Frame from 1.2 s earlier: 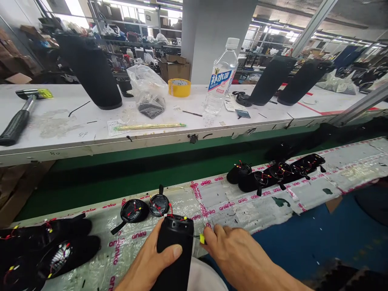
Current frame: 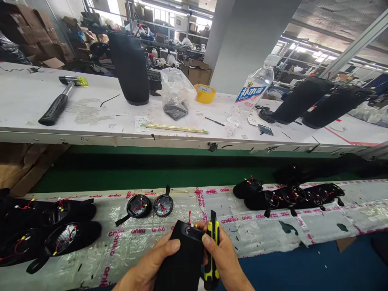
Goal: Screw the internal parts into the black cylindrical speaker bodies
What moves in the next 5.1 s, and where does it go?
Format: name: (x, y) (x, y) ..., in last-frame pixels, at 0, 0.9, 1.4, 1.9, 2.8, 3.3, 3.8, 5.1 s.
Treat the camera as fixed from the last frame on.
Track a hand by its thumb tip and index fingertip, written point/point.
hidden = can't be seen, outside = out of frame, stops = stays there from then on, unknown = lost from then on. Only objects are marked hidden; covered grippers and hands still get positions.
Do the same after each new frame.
yellow and black utility knife: (212, 251) (197, 248) (192, 252) (186, 243) (186, 244) (181, 246) (202, 246) (253, 190)
black cylindrical speaker body: (181, 258) (172, 256) (169, 257) (166, 254) (165, 257) (162, 257) (164, 242) (278, 171)
black cylindrical speaker body: (246, 189) (246, 189) (246, 189) (246, 189) (246, 189) (246, 189) (246, 189) (238, 196)
left hand: (179, 236)/(186, 222) (183, 242)/(169, 217) (179, 244)/(166, 218) (175, 232)/(166, 214) (170, 234)/(161, 216) (172, 237)/(158, 215) (173, 224)/(158, 207) (195, 213)/(197, 196)
right hand: (204, 231)/(200, 225) (198, 252)/(200, 256) (195, 256)/(197, 259) (187, 249)/(190, 253) (183, 247)/(186, 254) (182, 249)/(184, 254) (199, 246)/(197, 244) (247, 192)/(250, 194)

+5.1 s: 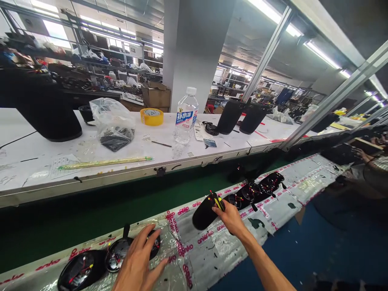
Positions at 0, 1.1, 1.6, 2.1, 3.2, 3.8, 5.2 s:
yellow and black utility knife: (218, 202) outside outside outside outside outside outside
black cylindrical speaker body: (206, 212) outside outside outside outside outside outside
round black end cap with wires: (152, 245) (144, 251) stops
left hand: (159, 253)/(161, 230) outside/(138, 265) outside/(133, 269) outside/(133, 275) outside/(133, 272) outside/(135, 280) outside/(132, 277)
right hand: (213, 206)/(215, 207) outside/(161, 290) outside outside outside outside outside

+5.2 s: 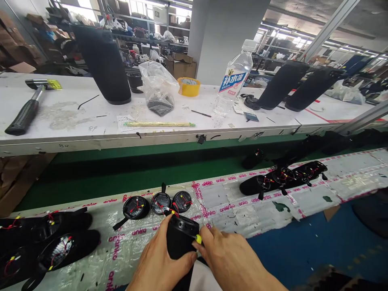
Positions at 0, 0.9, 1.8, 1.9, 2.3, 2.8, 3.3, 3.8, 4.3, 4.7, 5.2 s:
yellow and black utility knife: (199, 239) (207, 225) (199, 237) (200, 237) (197, 236) (194, 233) (195, 234) (194, 236) (195, 237) (191, 233) (191, 236)
black cylindrical speaker body: (180, 247) (174, 248) (174, 252) (175, 252) (172, 251) (172, 250) (173, 251) (174, 251) (166, 250) stops
left hand: (187, 250)/(175, 216) (172, 230)/(179, 213) (180, 239)/(180, 212) (182, 240)/(179, 211) (179, 238)/(176, 211) (182, 239)/(172, 208) (183, 239)/(172, 209) (182, 242)/(171, 211) (163, 235)/(174, 208) (169, 236)/(171, 209) (171, 237)/(172, 210)
right hand: (201, 242)/(203, 244) (202, 230)/(203, 234) (199, 240)/(200, 240) (200, 241)/(201, 240) (196, 237)/(199, 238) (195, 236)/(197, 238) (197, 237)/(197, 237) (196, 238)/(198, 238) (189, 238)/(193, 238) stops

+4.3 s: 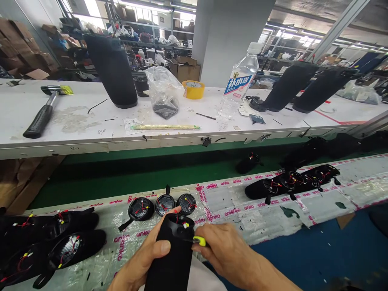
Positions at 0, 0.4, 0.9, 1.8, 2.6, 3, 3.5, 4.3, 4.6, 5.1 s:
yellow and black utility knife: (201, 241) (196, 236) (196, 239) (196, 238) (198, 241) (199, 243) (196, 242) (195, 243) (195, 239) (195, 234)
left hand: (168, 238)/(179, 211) (174, 239)/(176, 211) (176, 240)/(177, 212) (178, 237)/(172, 212) (178, 245)/(176, 214) (182, 245)/(170, 212) (181, 240)/(168, 212) (176, 243)/(179, 214) (174, 238)/(181, 212) (172, 234)/(179, 214)
right hand: (195, 242)/(198, 242) (196, 241)/(198, 240) (195, 242)/(198, 242) (197, 241)/(200, 243) (203, 240)/(203, 240) (212, 247)/(205, 246) (209, 247)/(204, 248) (199, 245)/(202, 244) (194, 240)/(200, 238) (196, 238)/(200, 240)

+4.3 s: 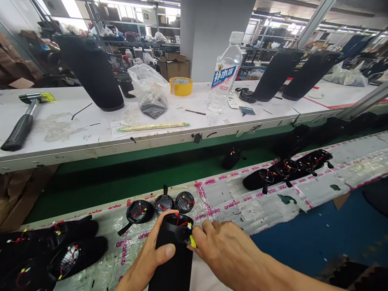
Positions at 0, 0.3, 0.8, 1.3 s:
yellow and black utility knife: (193, 241) (193, 236) (193, 232) (195, 233)
left hand: (172, 244)/(175, 214) (170, 239)/(177, 212) (168, 234)/(175, 214) (172, 237)/(177, 213)

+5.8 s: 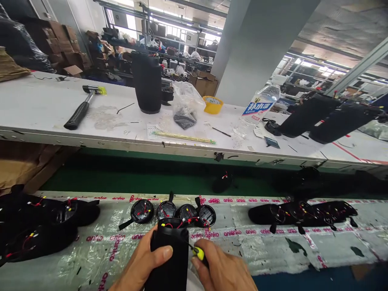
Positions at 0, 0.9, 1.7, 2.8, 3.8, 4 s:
yellow and black utility knife: hidden (188, 252) hidden (185, 251) (190, 245) (191, 245)
black cylindrical speaker body: (169, 259) (165, 258) (145, 251) (158, 262) (161, 262) (161, 262)
left hand: (172, 245)/(176, 226) (175, 244)/(162, 220) (146, 225)/(144, 214) (163, 247)/(166, 222) (158, 240)/(167, 223) (159, 242)/(167, 221)

